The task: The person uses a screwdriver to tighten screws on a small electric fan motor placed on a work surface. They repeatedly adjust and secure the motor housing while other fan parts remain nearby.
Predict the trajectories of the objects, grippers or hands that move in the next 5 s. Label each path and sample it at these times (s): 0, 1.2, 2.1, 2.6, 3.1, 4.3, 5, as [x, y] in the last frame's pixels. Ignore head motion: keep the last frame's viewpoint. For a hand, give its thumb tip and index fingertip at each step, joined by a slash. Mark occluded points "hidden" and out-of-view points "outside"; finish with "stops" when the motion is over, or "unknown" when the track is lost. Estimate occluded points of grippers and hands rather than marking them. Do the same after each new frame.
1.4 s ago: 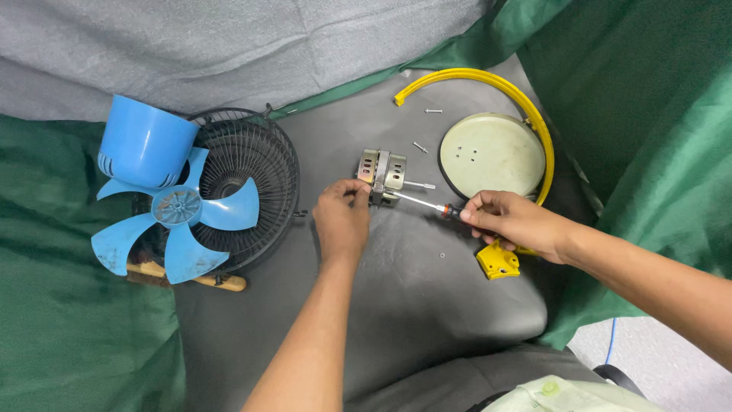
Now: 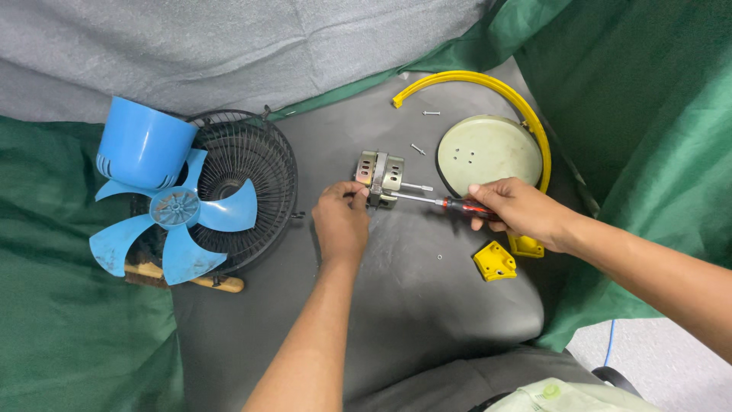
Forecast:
left hand: [365, 184]/[361, 182] [362, 195]/[364, 186] stops
right hand: [469, 195]/[468, 217] [474, 201]/[474, 216] [464, 195]/[473, 218] [464, 199]/[463, 218] [462, 201]/[472, 218] [464, 219]/[470, 213] [465, 200]/[472, 217]

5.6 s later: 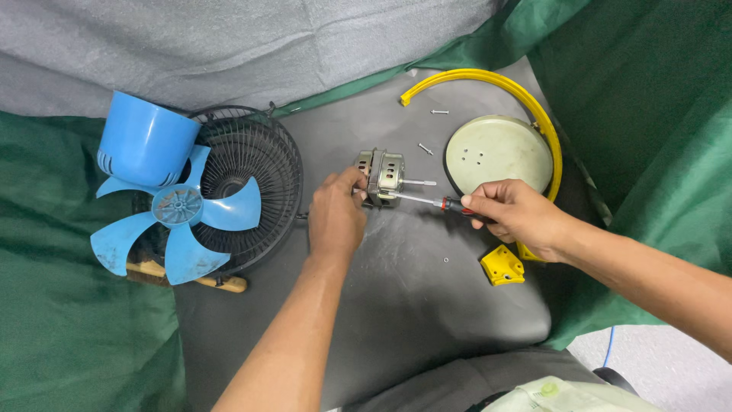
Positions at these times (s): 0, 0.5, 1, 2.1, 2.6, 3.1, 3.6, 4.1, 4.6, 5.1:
black and red screwdriver: [445, 205] [446, 198] [447, 200] [444, 206] [445, 206] [420, 173] [453, 166] [442, 117] [413, 135] [423, 155]
metal fan motor: [380, 177] [381, 177] [381, 178] [379, 181] [381, 182] [369, 158] [390, 153] [388, 160] [385, 192] [389, 199]
small silver bolt: [426, 149] [426, 149] [426, 149] [426, 149] [426, 149] [426, 149] [426, 149] [426, 149] [413, 156] [416, 182]
left hand: [360, 194]/[362, 186] [361, 191]/[361, 184] [360, 192]/[362, 185] [360, 195]/[362, 189] [360, 195]/[362, 188] [412, 213]/[417, 210] [405, 179]/[367, 145] [404, 176]/[377, 132] [407, 220]/[368, 167] [405, 224]/[372, 182]
right hand: [463, 201]/[472, 219] [474, 208]/[475, 210] [469, 214]/[475, 211] [460, 208]/[468, 223] [467, 222]/[478, 215] [437, 173]/[446, 192] [466, 171]/[467, 187] [442, 148]/[443, 147] [427, 158]/[431, 153] [428, 186]/[418, 182]

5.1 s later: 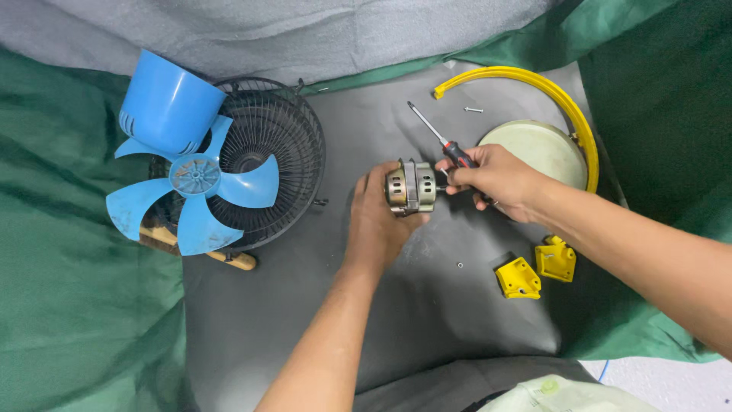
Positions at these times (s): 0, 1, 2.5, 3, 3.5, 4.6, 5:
black and red screwdriver: [448, 147] [458, 176] [467, 159] [476, 148] [490, 129] [480, 167] [470, 175]
metal fan motor: [411, 188] [407, 203] [382, 209] stops
small silver bolt: [445, 173] [453, 214] [434, 207] [434, 194] [444, 176] [443, 220] [432, 228]
left hand: [422, 215]/[394, 168] [399, 233]/[389, 170] [123, 139]/[134, 133] [146, 243]/[152, 245] [215, 327]/[215, 331] [231, 396]/[229, 405] [236, 392]/[233, 401]
right hand: [449, 179]/[439, 173] [453, 212]/[451, 206] [446, 201]/[472, 197] [457, 187]/[479, 182] [470, 168]/[487, 161] [463, 205]/[480, 202] [451, 212]/[470, 209]

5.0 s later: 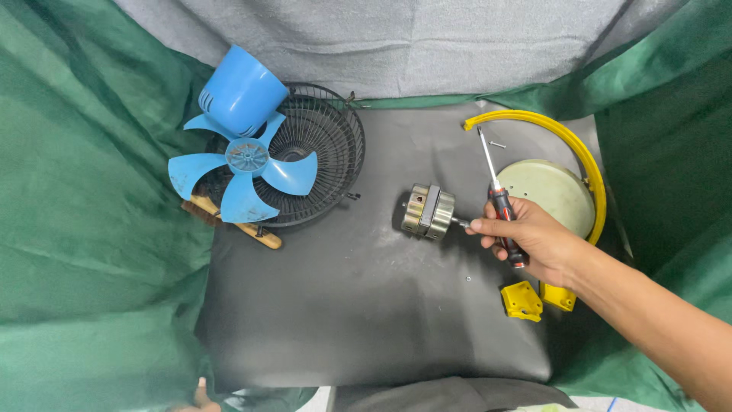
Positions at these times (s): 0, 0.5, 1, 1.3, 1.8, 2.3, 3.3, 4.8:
black and red screwdriver: [499, 192] [495, 203] [504, 209] [492, 207] [490, 215] [486, 223] [484, 222] [478, 229]
small silver bolt: [467, 225] [464, 235] [467, 238] [454, 240] [451, 238] [449, 244] [447, 240] [444, 241]
left hand: [232, 371]/[227, 381] [248, 367]/[241, 377] [295, 375]/[284, 384] [379, 297]/[363, 298] [438, 240]/[441, 237] [442, 245]/[443, 246] [443, 240]/[443, 236] [434, 234]/[437, 230]
right hand: [476, 224]/[494, 224] [470, 233]/[489, 235] [475, 238]/[494, 238] [462, 241]/[482, 237] [467, 220]/[463, 237] [453, 247]/[454, 244] [452, 244]/[452, 248] [453, 238]/[450, 248]

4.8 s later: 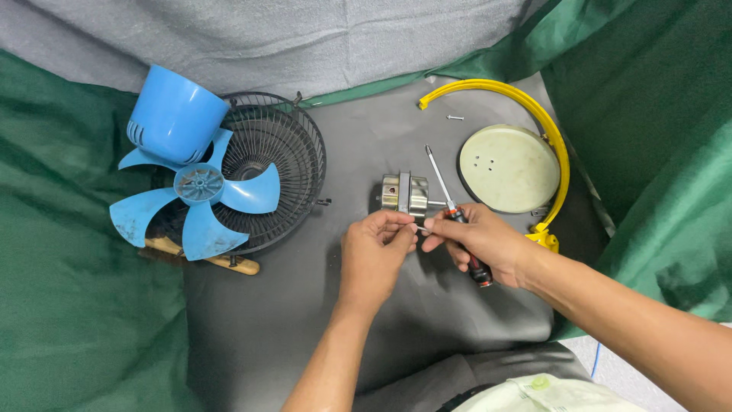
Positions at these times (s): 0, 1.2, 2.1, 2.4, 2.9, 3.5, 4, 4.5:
black and red screwdriver: [453, 211] [456, 206] [448, 212] [451, 212] [447, 205] [440, 201] [451, 203] [447, 207]
small silver bolt: [421, 229] [423, 230] [420, 235] [424, 230] [421, 216] [412, 217] hidden hidden
left hand: [410, 225]/[413, 219] [414, 231]/[413, 227] [414, 233]/[414, 229] [406, 230]/[404, 221] [390, 225]/[390, 219] [390, 220]/[392, 214] [393, 223]/[393, 213] [392, 229]/[390, 216]
right hand: [429, 225]/[429, 234] [430, 240]/[437, 233] [424, 244]/[426, 236] [429, 238]/[432, 238] [431, 219]/[434, 214] [423, 219]/[433, 210] [432, 219]/[428, 214] [427, 226]/[422, 219]

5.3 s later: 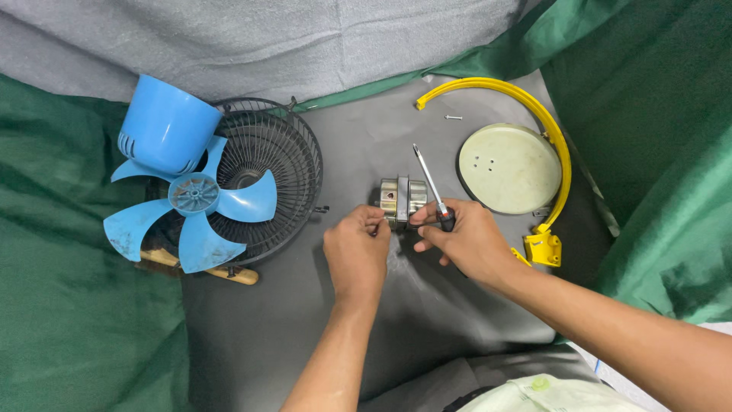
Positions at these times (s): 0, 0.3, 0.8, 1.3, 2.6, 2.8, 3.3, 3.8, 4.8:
left hand: [384, 219]/[380, 210] [383, 218]/[379, 208] [374, 212]/[370, 203] [378, 212]/[375, 208] [380, 212]/[375, 206] [378, 208]/[375, 208] [376, 204]/[376, 207] [377, 208]/[378, 208] [396, 220]/[379, 208]

